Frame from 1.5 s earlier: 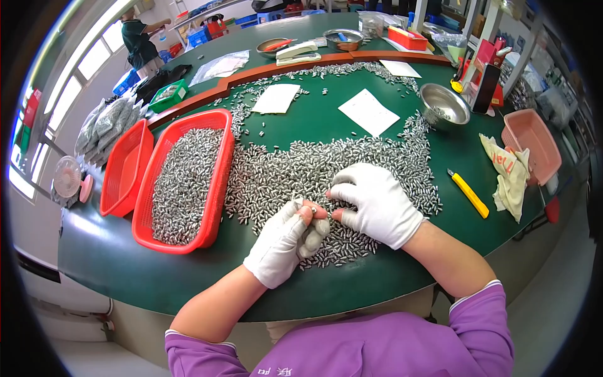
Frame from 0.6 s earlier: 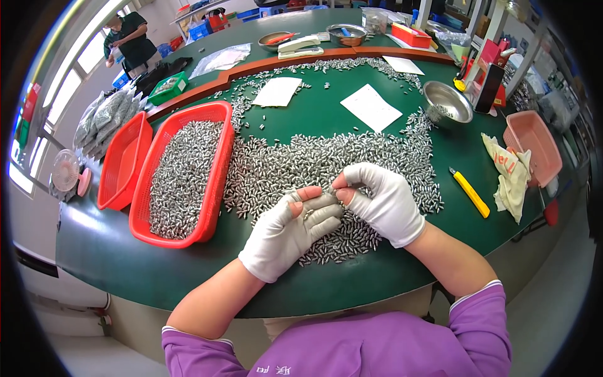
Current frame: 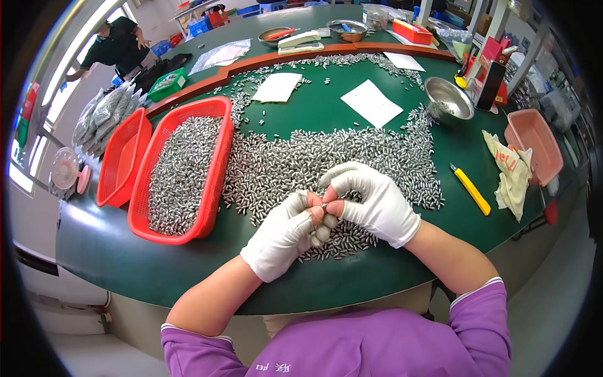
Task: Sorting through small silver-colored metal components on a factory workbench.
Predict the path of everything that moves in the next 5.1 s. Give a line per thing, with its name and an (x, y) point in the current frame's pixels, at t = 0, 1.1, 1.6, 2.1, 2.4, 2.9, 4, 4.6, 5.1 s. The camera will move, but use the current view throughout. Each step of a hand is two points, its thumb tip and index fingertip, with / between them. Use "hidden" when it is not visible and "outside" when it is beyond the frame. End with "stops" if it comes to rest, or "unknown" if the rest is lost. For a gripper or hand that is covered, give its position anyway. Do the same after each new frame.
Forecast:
small handful of silver metal parts: (322, 206) (311, 221) hidden hidden hidden (321, 207) hidden hidden (321, 210)
left hand: (321, 206)/(323, 206) (311, 204)/(319, 199) (302, 195)/(330, 187) (324, 211)/(322, 207) (319, 204)/(315, 207) (318, 205)/(325, 210) (306, 206)/(306, 198) (316, 213)/(310, 209) (319, 209)/(320, 211)
right hand: (329, 212)/(330, 199) (336, 206)/(338, 191) (327, 222)/(321, 211) (330, 211)/(327, 196) (329, 209)/(331, 197) (332, 210)/(333, 198) (318, 214)/(321, 199) (324, 216)/(326, 202) (330, 205)/(327, 191)

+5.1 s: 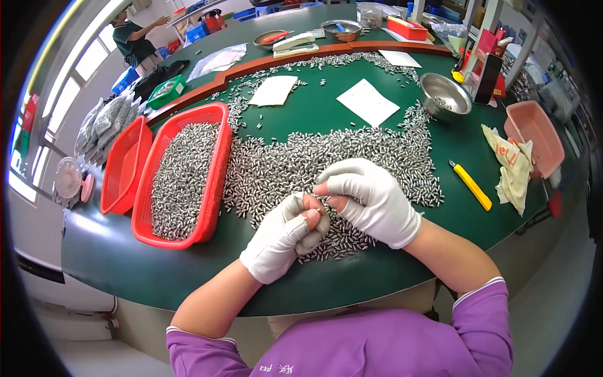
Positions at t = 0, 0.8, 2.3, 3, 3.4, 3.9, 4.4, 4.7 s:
yellow utility knife: (471, 186) (471, 186) (476, 177) (378, 294) (374, 292) (373, 294) (374, 291) (450, 212)
left hand: (316, 210)/(318, 212) (311, 203)/(318, 207) (347, 258)/(344, 255) (337, 276)/(335, 273) (338, 276)/(335, 276) (335, 277)/(333, 279) (340, 277)/(336, 276) (325, 260)/(324, 259)
right hand: (327, 206)/(324, 192) (341, 193)/(340, 177) (477, 188)/(482, 183) (385, 315)/(376, 282) (383, 315)/(374, 279) (383, 313)/(373, 278) (385, 315)/(373, 277) (451, 240)/(457, 202)

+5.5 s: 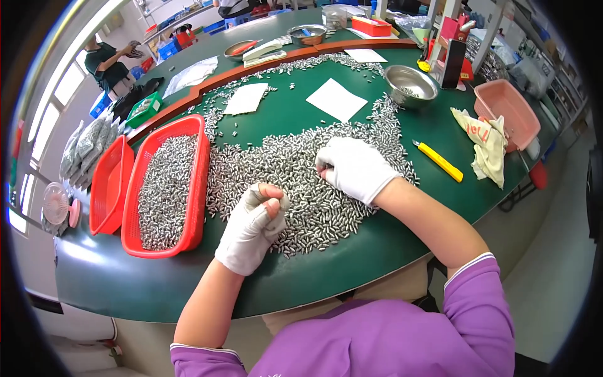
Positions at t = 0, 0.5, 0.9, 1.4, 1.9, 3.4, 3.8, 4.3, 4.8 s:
left hand: (275, 203)/(275, 194) (290, 210)/(302, 209) (289, 206)/(299, 213) (255, 195)/(298, 185) (253, 193)/(294, 183) (244, 190)/(291, 180) (284, 203)/(296, 193) (297, 212)/(299, 214) (287, 205)/(295, 210)
right hand: (324, 172)/(326, 168) (309, 211)/(305, 202) (307, 212)/(298, 194) (306, 224)/(295, 204) (311, 198)/(309, 187) (303, 226)/(303, 212) (308, 197)/(307, 187) (308, 202)/(301, 189) (317, 191)/(318, 184)

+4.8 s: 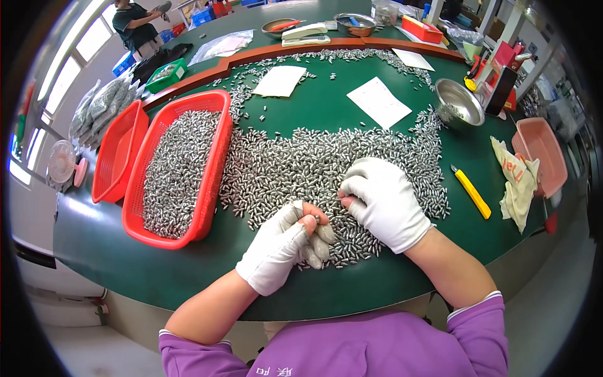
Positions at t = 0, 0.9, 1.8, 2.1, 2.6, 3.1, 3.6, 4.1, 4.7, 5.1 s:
left hand: (314, 216)/(320, 219) (323, 225)/(323, 223) (317, 220)/(324, 225) (306, 216)/(322, 215) (323, 224)/(322, 222) (323, 225)/(321, 224) (326, 226)/(319, 225) (323, 228)/(318, 224) (329, 231)/(321, 230) (319, 220)/(316, 219)
right hand: (346, 201)/(349, 194) (329, 234)/(334, 215) (345, 206)/(347, 194) (342, 205)/(349, 196) (329, 227)/(327, 213) (330, 233)/(328, 218) (334, 227)/(334, 214) (332, 230)/(334, 216) (335, 232)/(347, 225) (390, 147)/(397, 144)

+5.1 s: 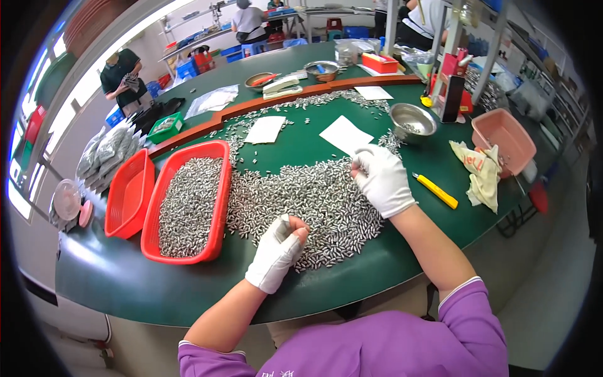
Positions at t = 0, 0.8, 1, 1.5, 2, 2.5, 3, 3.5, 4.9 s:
yellow utility knife: (436, 190) (432, 188) (448, 174) (377, 289) (375, 290) (381, 285) (387, 282) (449, 190) (449, 190)
left hand: (306, 231)/(304, 232) (330, 269)/(328, 263) (338, 273)/(334, 268) (331, 281)/(329, 275) (334, 280)/(333, 276) (335, 279)/(334, 277) (338, 280)/(335, 277) (326, 247)/(324, 247) (297, 216)/(303, 223)
right hand: (354, 169)/(359, 166) (439, 197)/(444, 188) (453, 188)/(456, 184) (385, 305)/(377, 277) (380, 310)/(369, 281) (385, 304)/(372, 278) (393, 291)/(380, 267) (424, 205)/(424, 184) (312, 220)/(306, 213)

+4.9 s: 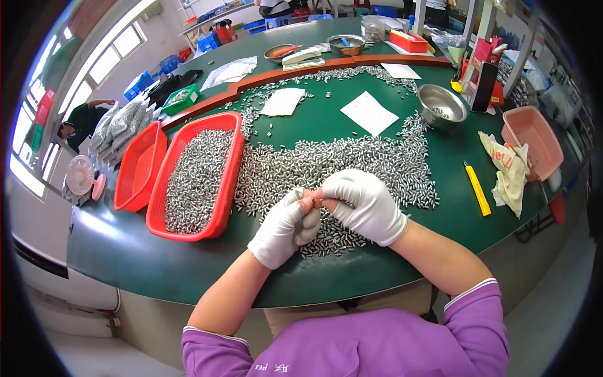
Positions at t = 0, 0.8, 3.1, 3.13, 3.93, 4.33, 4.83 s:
small handful of silver metal parts: (314, 201) (299, 202) (318, 200) stops
left hand: (309, 196)/(316, 204) (298, 191)/(302, 190) (310, 196)/(314, 203) (310, 196)/(314, 203) (314, 199)/(318, 205) (310, 198)/(320, 202) (316, 205)/(315, 203)
right hand: (325, 201)/(319, 194) (336, 194)/(338, 187) (325, 202)/(323, 191) (326, 200)/(324, 190) (337, 193)/(335, 180) (337, 194)/(342, 187) (323, 209)/(326, 196)

